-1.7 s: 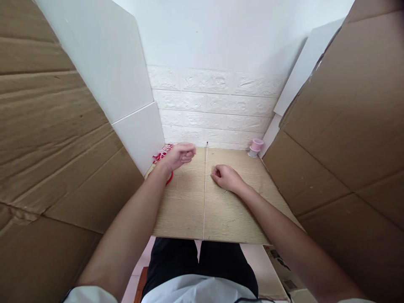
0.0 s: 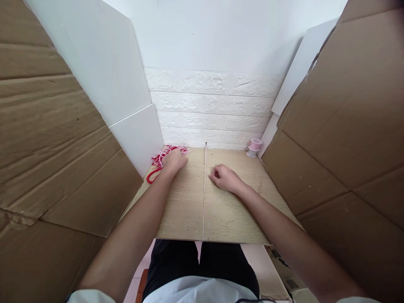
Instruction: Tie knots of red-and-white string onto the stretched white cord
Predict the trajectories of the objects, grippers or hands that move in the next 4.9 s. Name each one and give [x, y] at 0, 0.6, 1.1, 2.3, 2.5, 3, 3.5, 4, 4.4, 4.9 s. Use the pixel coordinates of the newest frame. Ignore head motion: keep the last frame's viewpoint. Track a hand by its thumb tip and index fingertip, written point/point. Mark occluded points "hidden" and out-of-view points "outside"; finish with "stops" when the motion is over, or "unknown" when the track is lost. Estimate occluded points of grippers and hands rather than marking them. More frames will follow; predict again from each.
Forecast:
left hand: [185, 157]/[182, 158] [197, 163]/[187, 167] [197, 163]/[187, 167] [202, 170]/[192, 170] [201, 171]/[195, 170] [202, 178]/[198, 175] [199, 184]/[198, 183] [204, 175]/[200, 177] [201, 175]/[196, 177] [201, 172]/[200, 175]
right hand: [210, 176]/[215, 178] [214, 171]/[217, 173] [219, 169]/[222, 169] [219, 171]/[218, 168] [219, 170]/[218, 169] [218, 170]/[219, 170] [218, 170]/[219, 171] [218, 170]/[219, 170] [220, 172]/[218, 170] [212, 174]/[212, 174]

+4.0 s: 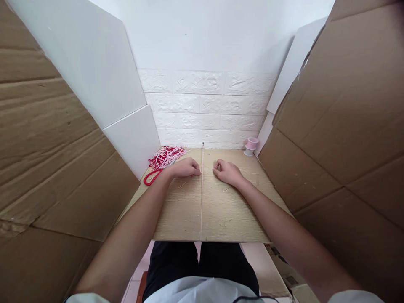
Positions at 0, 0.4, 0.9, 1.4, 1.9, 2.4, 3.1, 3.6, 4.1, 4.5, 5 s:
left hand: [201, 175]/[198, 177] [198, 175]/[194, 177] [198, 172]/[198, 175] [196, 172]/[193, 173] [195, 170]/[193, 173] [199, 170]/[198, 174] [198, 169]/[195, 172] [196, 166]/[192, 169] [194, 165]/[192, 168] [199, 164]/[198, 168] [200, 165]/[200, 169]
right hand: [215, 170]/[216, 170] [217, 172]/[216, 170] [209, 174]/[209, 175] [213, 175]/[214, 177] [213, 175]/[214, 176] [206, 174]/[206, 174] [208, 173]/[210, 175] [211, 171]/[212, 174] [212, 171]/[214, 172] [209, 171]/[208, 168] [205, 169]/[204, 169]

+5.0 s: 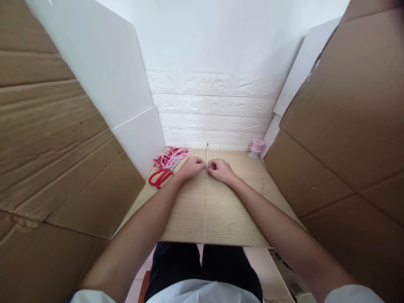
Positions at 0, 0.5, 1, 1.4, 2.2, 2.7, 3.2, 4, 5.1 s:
left hand: [204, 166]/[204, 170] [203, 166]/[203, 170] [203, 164]/[201, 168] [203, 164]/[199, 169] [201, 164]/[200, 169] [203, 166]/[205, 165] [206, 167]/[206, 168] [205, 167]/[205, 168] [199, 162]/[199, 163]
right hand: [209, 170]/[209, 170] [209, 168]/[212, 172] [210, 168]/[213, 172] [211, 167]/[213, 171] [212, 166]/[213, 168] [212, 166]/[208, 161] [206, 164]/[207, 161] [209, 167]/[207, 161] [234, 161]/[231, 156]

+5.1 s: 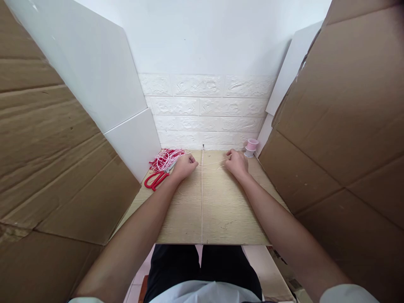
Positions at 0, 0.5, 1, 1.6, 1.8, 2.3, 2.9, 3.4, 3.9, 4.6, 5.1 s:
thin pale pink string: [206, 165] [208, 165] [206, 165] [200, 165] [200, 166] [206, 165] [204, 167] [204, 168] [203, 172] stops
left hand: [195, 164]/[195, 164] [193, 161]/[193, 160] [194, 158]/[194, 157] [199, 157]/[197, 155] [198, 157]/[197, 155] [194, 160]/[194, 159] [197, 168]/[199, 169] [196, 166]/[198, 167] [197, 170]/[199, 170] [201, 180]/[202, 177] [204, 178]/[202, 177]
right hand: [230, 161]/[227, 157] [237, 151]/[238, 154] [236, 152]/[240, 149] [198, 169]/[202, 168] [199, 168]/[203, 167] [219, 157]/[220, 160] [226, 173]/[225, 171] [215, 174]/[217, 177] [210, 184]/[211, 186] [206, 180]/[208, 183] [207, 182]/[208, 184]

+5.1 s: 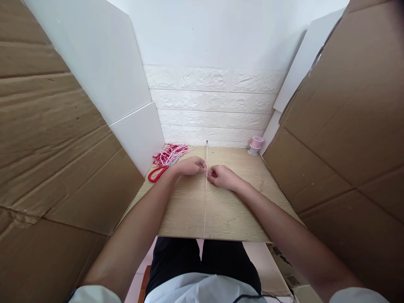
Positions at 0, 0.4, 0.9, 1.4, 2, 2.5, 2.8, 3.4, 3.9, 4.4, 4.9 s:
thin pale pink string: [206, 170] [204, 166] [202, 165] [204, 170] [204, 166] [200, 164] [198, 163] [202, 167] [204, 173] stops
left hand: [207, 173]/[205, 173] [202, 152]/[200, 155] [188, 140]/[185, 143] [200, 173]/[199, 172] [199, 163]/[198, 163] [187, 142]/[185, 143] [179, 135]/[175, 139] [186, 151]/[182, 159] [202, 180]/[195, 176] [201, 177]/[193, 175] [198, 178]/[194, 174]
right hand: [210, 178]/[211, 180] [209, 178]/[210, 179] [209, 178]/[210, 178] [209, 178]/[210, 178] [209, 177]/[210, 177] [209, 177]/[210, 177] [209, 177]/[210, 178] [209, 178]/[210, 177] [208, 177]/[210, 176] [212, 177]/[214, 175] [216, 176]/[215, 172]

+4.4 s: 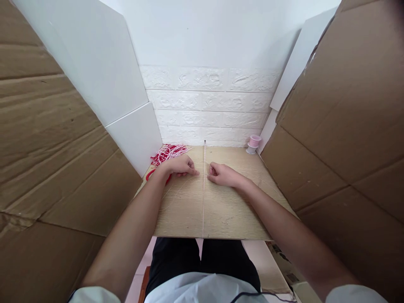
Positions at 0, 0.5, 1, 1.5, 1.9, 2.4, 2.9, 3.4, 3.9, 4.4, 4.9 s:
left hand: [199, 177]/[191, 175] [196, 178]/[192, 174] [200, 177]/[198, 174] stops

